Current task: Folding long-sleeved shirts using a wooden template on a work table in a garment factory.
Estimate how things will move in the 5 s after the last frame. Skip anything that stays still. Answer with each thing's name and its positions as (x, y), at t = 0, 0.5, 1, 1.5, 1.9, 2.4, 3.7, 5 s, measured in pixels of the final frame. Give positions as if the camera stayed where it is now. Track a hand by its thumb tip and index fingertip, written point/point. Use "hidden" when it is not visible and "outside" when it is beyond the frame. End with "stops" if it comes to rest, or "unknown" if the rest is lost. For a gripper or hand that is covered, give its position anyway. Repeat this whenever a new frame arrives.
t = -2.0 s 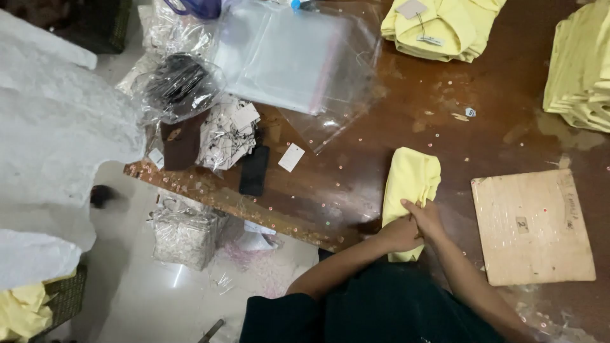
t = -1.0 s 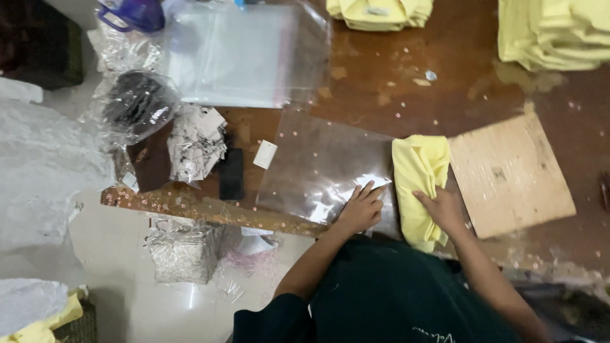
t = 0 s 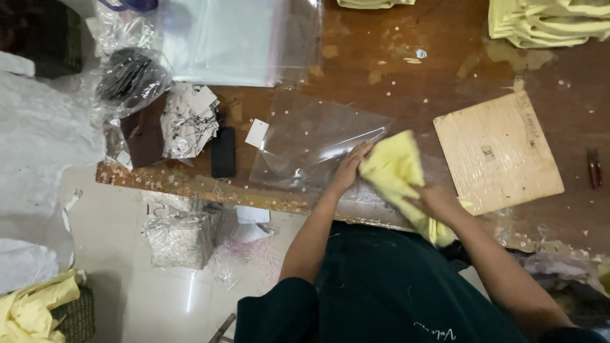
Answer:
yellow long-sleeved shirt: (404, 181) (372, 158) (351, 151) (360, 151) (339, 126) (349, 127) (348, 137) (348, 132)
clear plastic bag: (322, 152) (340, 127) (341, 130) (337, 122) (313, 78) (267, 43) (287, 67) (287, 67)
left hand: (359, 155)/(372, 145) (394, 182)/(404, 166) (389, 190)/(401, 175) (308, 175)/(296, 168) (292, 133)/(302, 133) (254, 84)/(252, 81) (343, 174)/(340, 158) (324, 136)/(330, 128)
right hand: (407, 202)/(410, 191) (390, 188)/(395, 184) (369, 179)/(372, 168) (366, 173)/(366, 159) (349, 149)/(347, 138) (354, 146)/(356, 136) (350, 169)/(355, 150) (368, 155)/(370, 137)

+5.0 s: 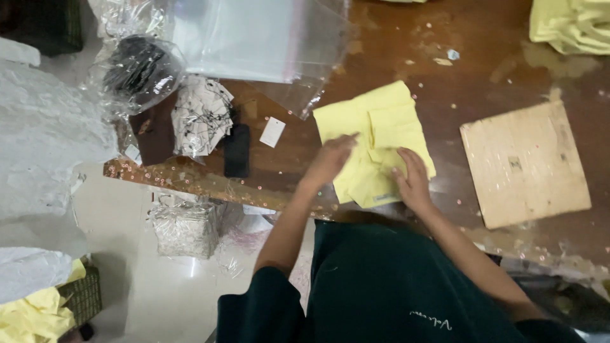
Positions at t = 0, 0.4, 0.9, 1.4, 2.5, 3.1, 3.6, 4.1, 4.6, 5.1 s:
yellow long-sleeved shirt: (374, 143) (378, 145) (374, 141) (381, 150) (384, 148) stops
white hang tag with black string: hidden hidden (408, 210) (403, 217) (404, 224) (417, 211) (416, 214) (416, 216) (415, 215) (410, 213)
left hand: (351, 149)/(358, 141) (387, 171)/(397, 164) (386, 201)/(387, 189) (403, 203)/(408, 189) (385, 166)/(386, 166) (387, 172)/(380, 156) (408, 197)/(412, 175) (407, 197)/(407, 176) (413, 195)/(411, 178) (407, 193)/(413, 187)
right hand: (395, 169)/(398, 150) (419, 186)/(412, 190) (444, 190)/(445, 198) (409, 208)/(404, 202) (409, 224)/(411, 222) (431, 207)/(435, 206) (413, 191)/(412, 190) (413, 193)/(412, 189) (413, 194)/(410, 191) (412, 196)/(410, 194)

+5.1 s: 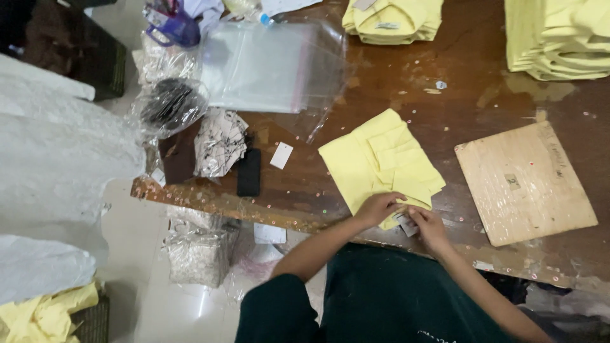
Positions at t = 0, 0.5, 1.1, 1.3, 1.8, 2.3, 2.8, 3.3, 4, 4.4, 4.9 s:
yellow long-sleeved shirt: (382, 167) (381, 167) (377, 169) (377, 169) (394, 182) (498, 108) outside outside outside outside outside
white hang tag with black string: (408, 225) (410, 225) (382, 183) (382, 183) (393, 199) (491, 130) outside outside outside stops
left hand: (402, 204)/(407, 198) (393, 203)/(394, 195) (366, 208)/(365, 205) (355, 202)/(335, 201) (386, 206)/(369, 198) (476, 134)/(458, 125) outside outside outside (513, 192)/(520, 172) (473, 272)/(495, 261)
right hand: (409, 208)/(408, 208) (409, 231)/(413, 224) (413, 154)/(425, 139) (413, 149)/(426, 143) (424, 184)/(434, 178) (545, 109)/(562, 82) outside outside outside (511, 198)/(518, 180) (462, 272)/(478, 259)

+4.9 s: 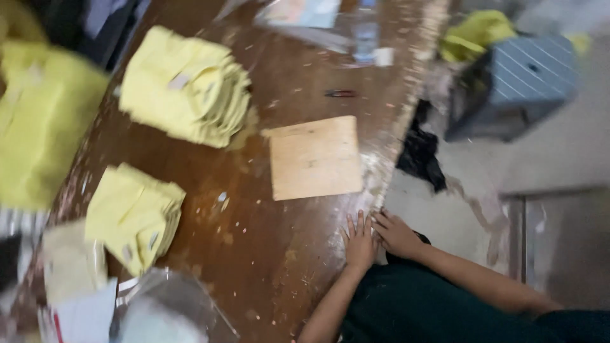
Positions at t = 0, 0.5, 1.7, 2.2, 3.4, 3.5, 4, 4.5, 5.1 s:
yellow long-sleeved shirt: hidden hidden outside outside (501, 200) (478, 220) (475, 218) (360, 159) (324, 192)
left hand: (376, 238)/(369, 216) (377, 294)/(367, 267) outside outside (433, 218)/(435, 212) (424, 247)/(424, 242) (426, 271)/(419, 284) (341, 309)/(351, 299) (304, 285)/(288, 283)
right hand: (380, 239)/(369, 223) (378, 300)/(367, 280) outside outside (605, 235)/(607, 225) (582, 242)/(583, 234) (547, 167)/(544, 160) (246, 159)/(244, 160) (325, 203)/(316, 185)

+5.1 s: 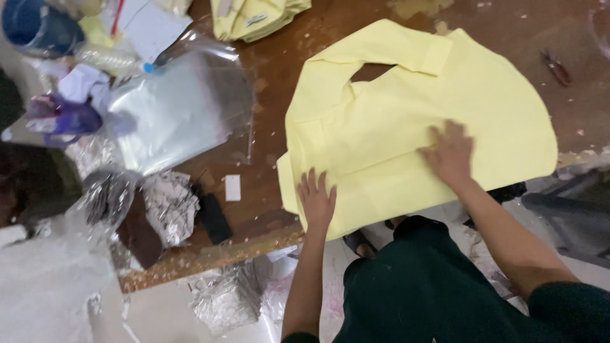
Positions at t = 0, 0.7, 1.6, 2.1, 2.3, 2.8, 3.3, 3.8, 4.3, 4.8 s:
wooden folding template: (453, 102) (453, 102) (501, 66) (525, 49) (475, 81) (350, 161) (288, 170) (292, 175) (290, 176) (283, 170)
yellow long-sleeved shirt: (419, 138) (389, 136) (381, 138) (392, 131) (387, 132) (377, 131) (374, 136) (393, 135) (390, 137) (387, 141)
left hand: (335, 187)/(324, 172) (311, 148)/(297, 137) (395, 171)/(389, 152) (303, 181)/(294, 165) (290, 178)/(281, 163) (253, 207)/(254, 195) (256, 211)/(246, 202) (260, 211)/(250, 199) (256, 220)/(239, 216) (321, 251)/(313, 244)
right hand: (420, 150)/(431, 128) (446, 80)/(460, 60) (485, 87)/(514, 90) (545, 49)/(539, 50) unknown

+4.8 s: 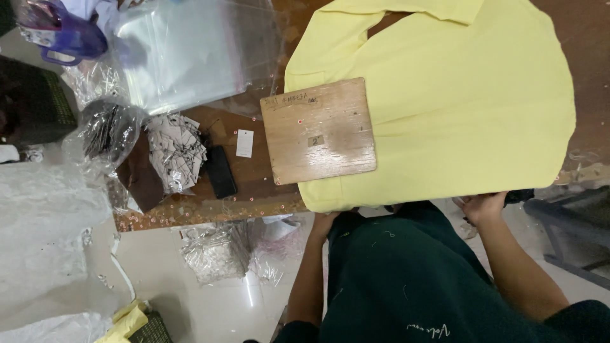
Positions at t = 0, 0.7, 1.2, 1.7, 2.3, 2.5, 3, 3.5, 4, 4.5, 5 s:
yellow long-sleeved shirt: (429, 110) (436, 109) (448, 83) (447, 84) (447, 73) (449, 72) (424, 95) (436, 84) (451, 74) (434, 60) (437, 78)
left hand: (334, 215)/(325, 207) (313, 194)/(298, 173) (308, 189)/(298, 185) (339, 213)/(334, 205) (326, 208)/(327, 218) (343, 185)/(346, 178) (354, 171)/(354, 157) (340, 151)/(336, 137) (323, 133)/(320, 131) (315, 46)/(306, 38) (300, 74)/(297, 79)
right hand: (515, 181)/(480, 179) (527, 182)/(533, 149) (455, 159)/(467, 144) (553, 118)/(555, 117) (533, 121)/(544, 111) (401, 200)/(394, 167) (412, 6)/outside (496, 11)/(471, 19) (507, 55)/(510, 44) outside (531, 25)/(529, 22)

